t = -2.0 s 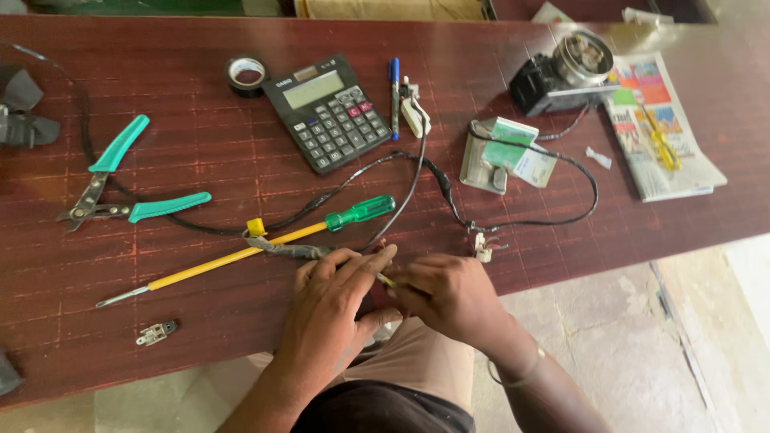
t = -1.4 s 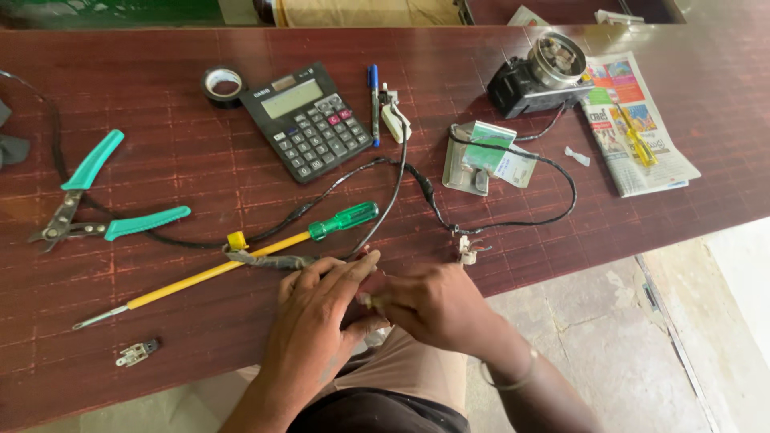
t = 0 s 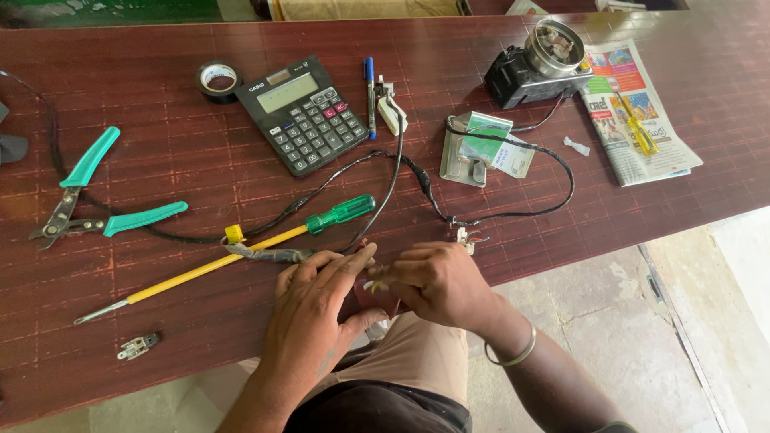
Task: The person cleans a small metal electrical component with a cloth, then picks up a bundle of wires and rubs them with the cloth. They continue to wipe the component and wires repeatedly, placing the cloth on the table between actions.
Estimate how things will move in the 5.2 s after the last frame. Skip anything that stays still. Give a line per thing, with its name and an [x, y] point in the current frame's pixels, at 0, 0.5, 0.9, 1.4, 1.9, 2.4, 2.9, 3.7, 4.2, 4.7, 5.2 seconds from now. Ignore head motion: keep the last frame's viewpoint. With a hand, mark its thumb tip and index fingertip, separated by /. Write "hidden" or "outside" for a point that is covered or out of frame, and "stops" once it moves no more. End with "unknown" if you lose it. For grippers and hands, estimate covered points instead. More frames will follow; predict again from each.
red sandpaper-like cloth with tan backing: [373, 296] [370, 284] [370, 300] [369, 304] [321, 290] [309, 281] [332, 291] [367, 298] [374, 285] stops
small metal component with short wires: [375, 286] [374, 297] [367, 289] [369, 287] [371, 304] [356, 303] [366, 298] [372, 293] [455, 310] [468, 337] [475, 346]
left hand: [384, 321]/[367, 247] [384, 320]/[368, 246] [387, 319]/[369, 244] [382, 319]/[370, 251] [321, 308]/[328, 255] [298, 291]/[307, 250] [340, 315]/[341, 250] [378, 316]/[365, 231] [381, 314]/[359, 236] stops
right hand: [392, 289]/[375, 284] [397, 293]/[378, 284] [386, 291]/[372, 285] [381, 303]/[367, 284] [384, 310]/[376, 299] [371, 310]/[362, 298] [373, 303]/[364, 291] [381, 304]/[372, 286] [472, 310]/[453, 314] [477, 330]/[462, 328] [484, 342]/[471, 338]

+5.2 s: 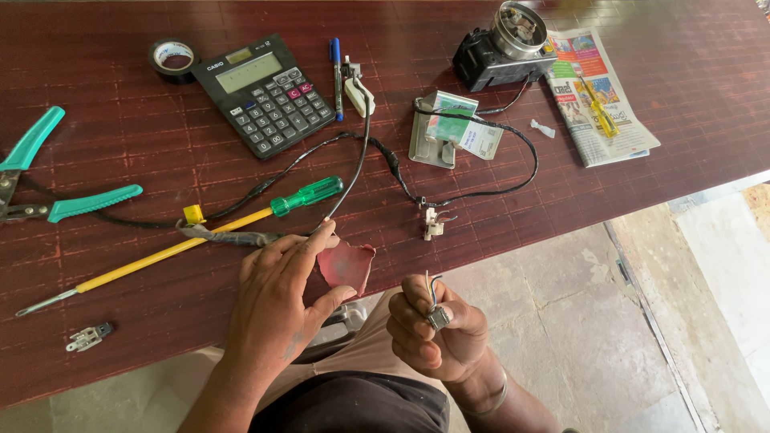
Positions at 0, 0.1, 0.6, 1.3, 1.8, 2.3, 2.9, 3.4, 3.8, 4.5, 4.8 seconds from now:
red sandpaper-like cloth with tan backing: [344, 266] [344, 266] [343, 267] [343, 268] [331, 280] [329, 275] [326, 281] [328, 279] [333, 275] [328, 282] [328, 281]
small metal component with short wires: [438, 316] [438, 317] [434, 317] [389, 283] [343, 268] [341, 275] [335, 264] [336, 262] [350, 278] [333, 263] [341, 262]
left hand: [353, 295]/[328, 220] [353, 295]/[326, 221] [354, 295]/[327, 220] [355, 295]/[328, 225] [349, 297]/[323, 224] [344, 298]/[319, 221] [350, 301]/[321, 223] [353, 301]/[324, 222] [351, 300]/[320, 218] [348, 296]/[319, 216] [355, 300]/[315, 210]
right hand: [445, 312]/[433, 309] [447, 312]/[433, 311] [442, 311]/[430, 311] [389, 302]/[392, 295] [353, 277]/[350, 265] [352, 272]/[353, 269] [347, 276]/[348, 270] [353, 276]/[355, 272] [350, 283]/[359, 276] [344, 276]/[350, 269] [355, 276]/[360, 266]

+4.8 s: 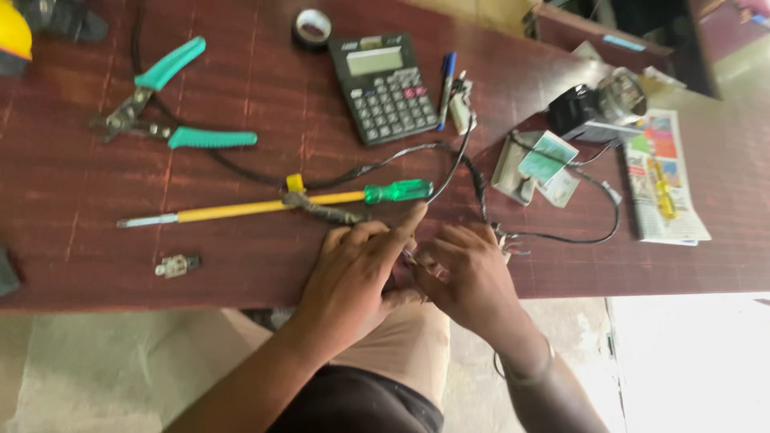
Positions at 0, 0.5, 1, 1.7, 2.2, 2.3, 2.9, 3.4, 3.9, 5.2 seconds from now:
red sandpaper-like cloth with tan backing: [403, 274] [419, 270] [421, 280] [431, 328] [457, 374] [453, 372] [469, 353] [450, 338] [443, 327] [441, 327]
small metal component with short wires: [410, 259] [475, 321] [450, 307] hidden hidden hidden [424, 359] hidden hidden [421, 354]
left hand: [416, 299]/[419, 204] [418, 300]/[424, 234] [408, 312]/[422, 277] [413, 339]/[426, 322] [433, 388]/[456, 380] [433, 388]/[455, 382] [419, 366]/[418, 342] [430, 358]/[434, 330] [426, 364]/[432, 334] [421, 376]/[420, 343]
right hand: [420, 276]/[428, 268] [494, 325]/[481, 322] [465, 314]/[447, 308] [411, 348]/[417, 331] [460, 421]/[462, 330] [448, 416]/[445, 339] [455, 356]/[463, 344] [434, 345]/[447, 333] [445, 338]/[436, 321] [447, 341]/[440, 315]

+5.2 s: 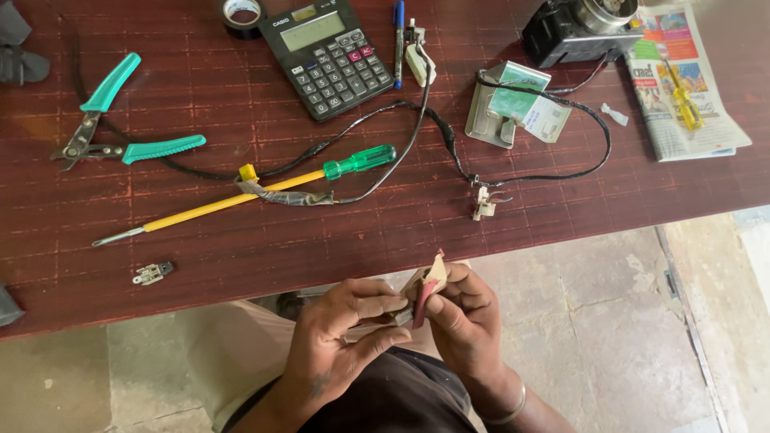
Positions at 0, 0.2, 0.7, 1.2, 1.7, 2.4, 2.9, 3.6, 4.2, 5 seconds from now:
red sandpaper-like cloth with tan backing: [428, 286] [431, 286] [457, 285] [416, 319] [407, 326] [405, 326] [410, 327] [397, 333] [435, 319] [384, 324]
small metal component with short wires: [402, 316] [404, 319] [398, 330] [398, 342] hidden hidden hidden hidden [386, 351] hidden
left hand: [405, 337]/[400, 306] [405, 335]/[400, 311] [396, 350]/[384, 333] [405, 355]/[384, 343] [401, 348]/[391, 333] [400, 347]/[391, 335] [395, 348]/[392, 338] [385, 348]/[378, 341] [389, 369]/[365, 356] [384, 354]/[377, 342]
right hand: [435, 300]/[427, 275] [437, 300]/[430, 283] [467, 287]/[461, 270] [425, 341]/[429, 320] [420, 344]/[422, 325] [418, 343]/[419, 325] [422, 343]/[426, 330] [421, 354]/[426, 341] [442, 346]/[441, 324] [411, 351]/[411, 333]

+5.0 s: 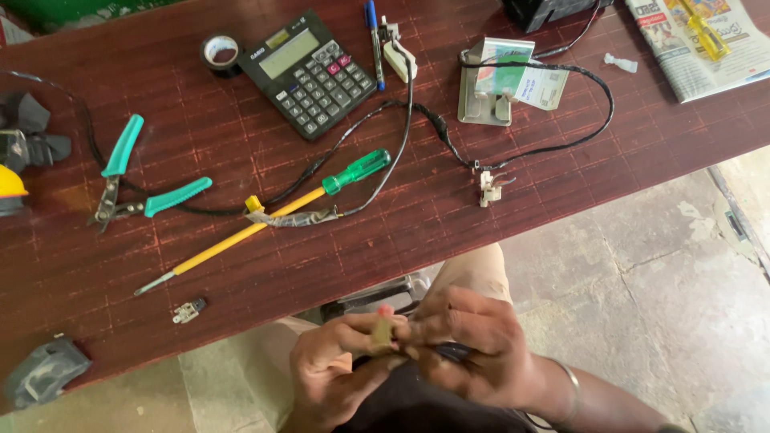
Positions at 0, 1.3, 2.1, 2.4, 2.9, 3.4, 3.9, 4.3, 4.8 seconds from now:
red sandpaper-like cloth with tan backing: [385, 332] [388, 310] [396, 342] [391, 340] [400, 332] [405, 315] [404, 330] [399, 321] [392, 310]
left hand: [397, 360]/[388, 349] [392, 347]/[382, 346] [387, 344]/[389, 333] [392, 344]/[396, 329] [388, 338]/[389, 329] [389, 334]/[385, 324] [392, 332]/[390, 317] [383, 326]/[382, 313] [391, 322]/[381, 315]
right hand: [418, 354]/[411, 336] [421, 338]/[417, 323] [422, 334]/[409, 332] [422, 331]/[413, 328] [431, 320]/[421, 322] [437, 308]/[424, 308] [416, 313]/[415, 313] [424, 314]/[411, 311] [419, 320]/[418, 308]

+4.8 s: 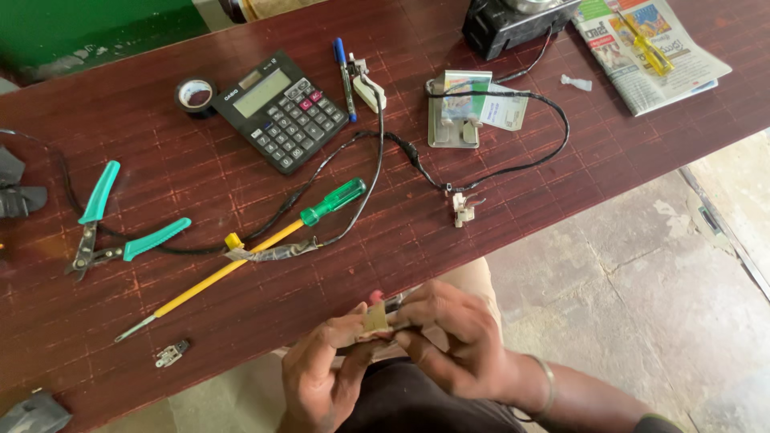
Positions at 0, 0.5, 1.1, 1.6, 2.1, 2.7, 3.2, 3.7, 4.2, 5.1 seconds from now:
red sandpaper-like cloth with tan backing: [377, 320] [383, 305] [428, 267] [358, 264] [234, 299] [240, 361] [234, 199] [172, 119] [66, 160] [26, 359]
small metal component with short wires: hidden hidden [359, 353] [304, 359] [263, 364] [246, 368] [233, 372] [216, 407] outside outside
left hand: [377, 332]/[367, 325] [377, 334]/[368, 329] [349, 362]/[339, 353] outside/[341, 432] [251, 372]/[253, 356] [259, 346]/[257, 338] [218, 390]/[215, 377] [201, 425]/[209, 410] outside outside
right hand: [403, 329]/[402, 317] [403, 327]/[402, 312] [448, 290]/[444, 273] [386, 283]/[373, 260] [276, 312]/[258, 291] [295, 371]/[272, 354] [255, 187]/[244, 178] [182, 104]/[178, 93] [73, 141]/[65, 130] [34, 327]/[14, 329]

